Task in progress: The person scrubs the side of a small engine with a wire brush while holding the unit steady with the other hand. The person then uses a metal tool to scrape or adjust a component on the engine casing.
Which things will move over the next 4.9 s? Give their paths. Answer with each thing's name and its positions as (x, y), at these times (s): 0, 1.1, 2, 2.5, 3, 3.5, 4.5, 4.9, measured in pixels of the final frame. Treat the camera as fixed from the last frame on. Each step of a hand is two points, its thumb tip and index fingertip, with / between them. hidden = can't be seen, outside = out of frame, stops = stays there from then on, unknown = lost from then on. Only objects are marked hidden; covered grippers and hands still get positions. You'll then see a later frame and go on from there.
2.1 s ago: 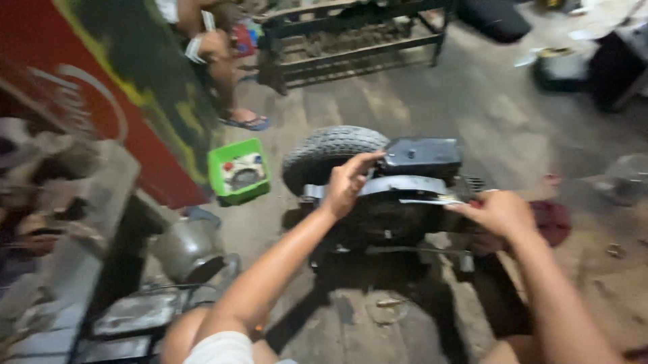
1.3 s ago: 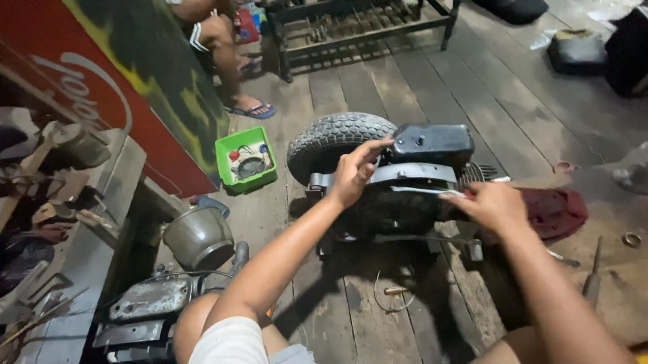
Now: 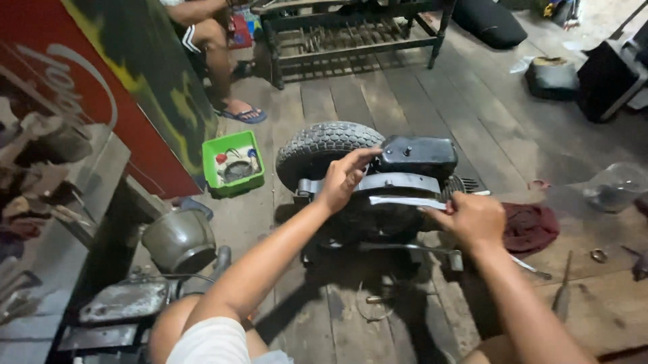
wire brush with red handle: (422, 203) (439, 198) (431, 201) (445, 198) (424, 203) (415, 202) (450, 201) (454, 197)
left hand: (360, 175)/(382, 150) (358, 172)/(379, 150) (367, 174)/(389, 149) (367, 173)/(389, 146) (368, 175)/(390, 149) (373, 173)/(394, 147) (376, 177)/(394, 149) (372, 171)/(390, 149)
right hand: (427, 215)/(458, 215) (441, 206)/(475, 212) (433, 207)/(464, 211) (446, 209)/(475, 209) (428, 211)/(451, 221) (420, 211)/(442, 223) (452, 207)/(477, 218) (453, 204)/(487, 219)

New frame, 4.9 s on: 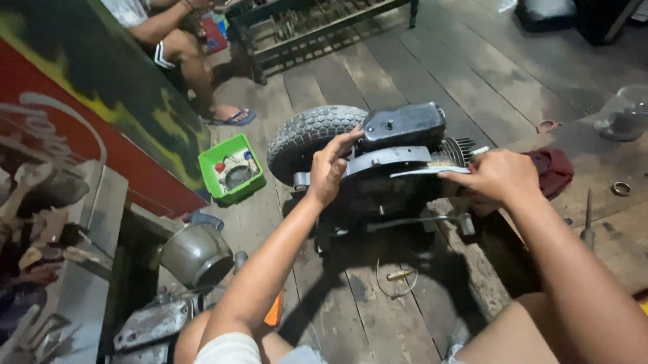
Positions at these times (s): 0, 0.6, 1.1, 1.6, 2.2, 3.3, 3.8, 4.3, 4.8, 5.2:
wire brush with red handle: (443, 170) (406, 187) (423, 181) (433, 177) (418, 178) (407, 181) (423, 176) (436, 174) (424, 182) (435, 179)
right hand: (444, 177)/(483, 186) (408, 193)/(439, 199) (429, 189)/(463, 189) (436, 183)/(468, 185) (419, 186)/(454, 185) (406, 189)/(441, 190) (426, 181)/(461, 185) (439, 183)/(472, 182) (425, 189)/(459, 196) (437, 189)/(469, 192)

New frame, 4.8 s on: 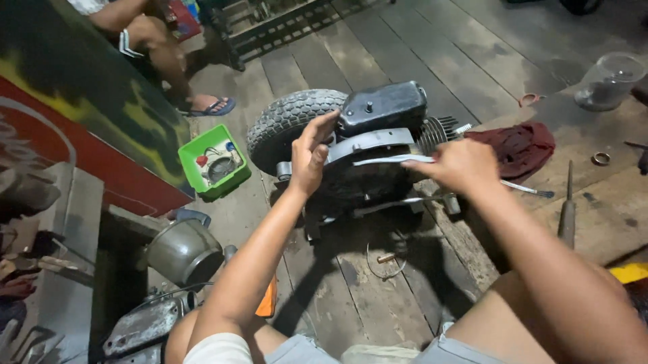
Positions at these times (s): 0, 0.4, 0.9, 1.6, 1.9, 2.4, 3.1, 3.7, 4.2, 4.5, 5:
wire brush with red handle: (407, 159) (418, 156) (459, 161) (420, 200) (421, 186) (417, 196) (423, 174) (422, 181) (414, 189) stops
left hand: (327, 151)/(339, 112) (331, 143)/(337, 111) (356, 143)/(336, 116) (361, 144)/(330, 114) (362, 140)/(331, 109) (363, 144)/(333, 110) (363, 143)/(333, 112) (359, 148)/(330, 113) (355, 147)/(328, 112) stops
right hand: (408, 166)/(443, 171) (421, 165)/(452, 166) (480, 173)/(501, 188) (424, 220)/(424, 243) (422, 207)/(417, 212) (421, 215)/(411, 227) (428, 194)/(415, 209) (420, 197)/(415, 206) (417, 208)/(403, 226) (423, 200)/(407, 220) (419, 200)/(405, 217)

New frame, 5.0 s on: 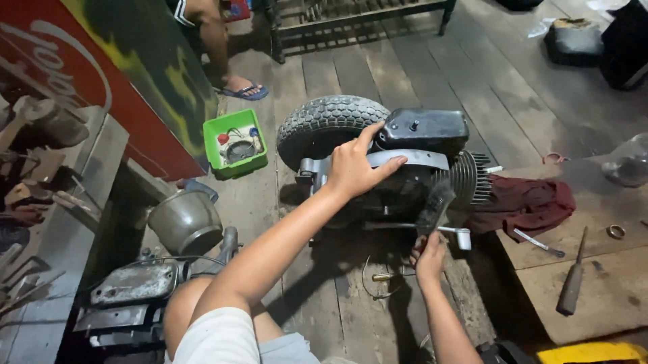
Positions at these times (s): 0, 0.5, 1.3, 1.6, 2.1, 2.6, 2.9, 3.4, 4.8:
wire brush with red handle: (436, 214) (433, 215) (471, 206) (464, 213) (464, 213) (460, 217) (473, 202) (471, 206) (448, 220)
right hand: (439, 230)/(419, 244) (435, 232)/(417, 243) (470, 225)/(453, 247) (459, 236)/(448, 242) (459, 231)/(446, 248) (455, 234)/(443, 251) (467, 215)/(448, 237) (466, 220)/(455, 233) (445, 240)/(430, 259)

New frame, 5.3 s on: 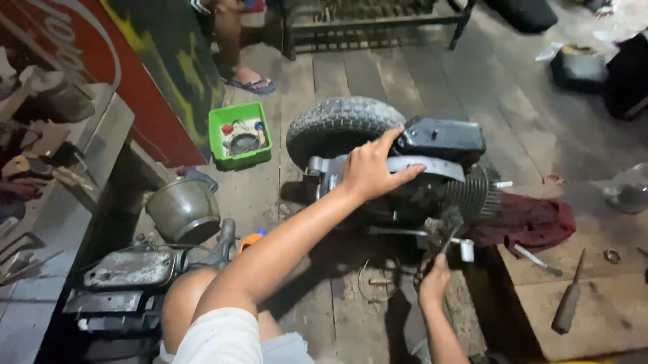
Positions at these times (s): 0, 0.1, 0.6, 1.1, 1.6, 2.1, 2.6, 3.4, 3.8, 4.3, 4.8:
wire brush with red handle: (446, 238) (436, 231) (454, 200) (436, 194) (451, 195) (466, 192) (451, 191) (403, 197) (415, 196) (432, 196) (472, 198)
left hand: (419, 171)/(402, 130) (416, 165)/(402, 126) (405, 163)/(401, 116) (404, 162)/(408, 120) (399, 163)/(404, 124) (399, 164)/(409, 121) (398, 167)/(412, 122) (398, 161)/(416, 123) (393, 163)/(381, 103) (392, 160)/(386, 104) (400, 163)/(401, 108)
right hand: (442, 253)/(435, 256) (435, 255)/(425, 249) (463, 211)/(498, 226) (466, 218)/(470, 198) (482, 218)/(488, 197) (486, 204)/(506, 202) (471, 203)/(489, 199) (427, 203)/(440, 193) (434, 207)/(455, 197) (447, 206)/(477, 208) (492, 213)/(516, 219)

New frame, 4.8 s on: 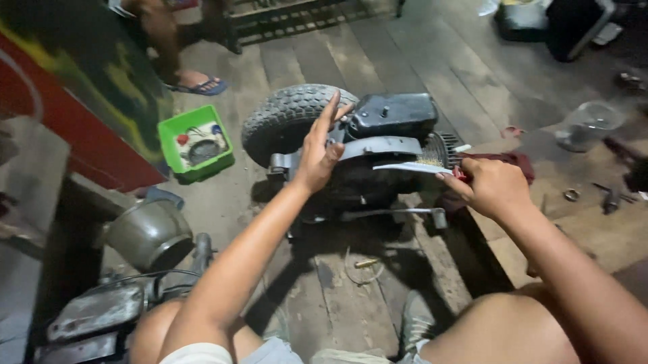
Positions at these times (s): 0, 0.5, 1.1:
wire brush with red handle: (427, 168) (411, 172) (419, 170)
left hand: (344, 150)/(337, 92) (347, 149)/(347, 98) (347, 150)/(350, 100)
right hand: (447, 179)/(470, 180) (429, 183)/(453, 182) (436, 181)/(455, 181)

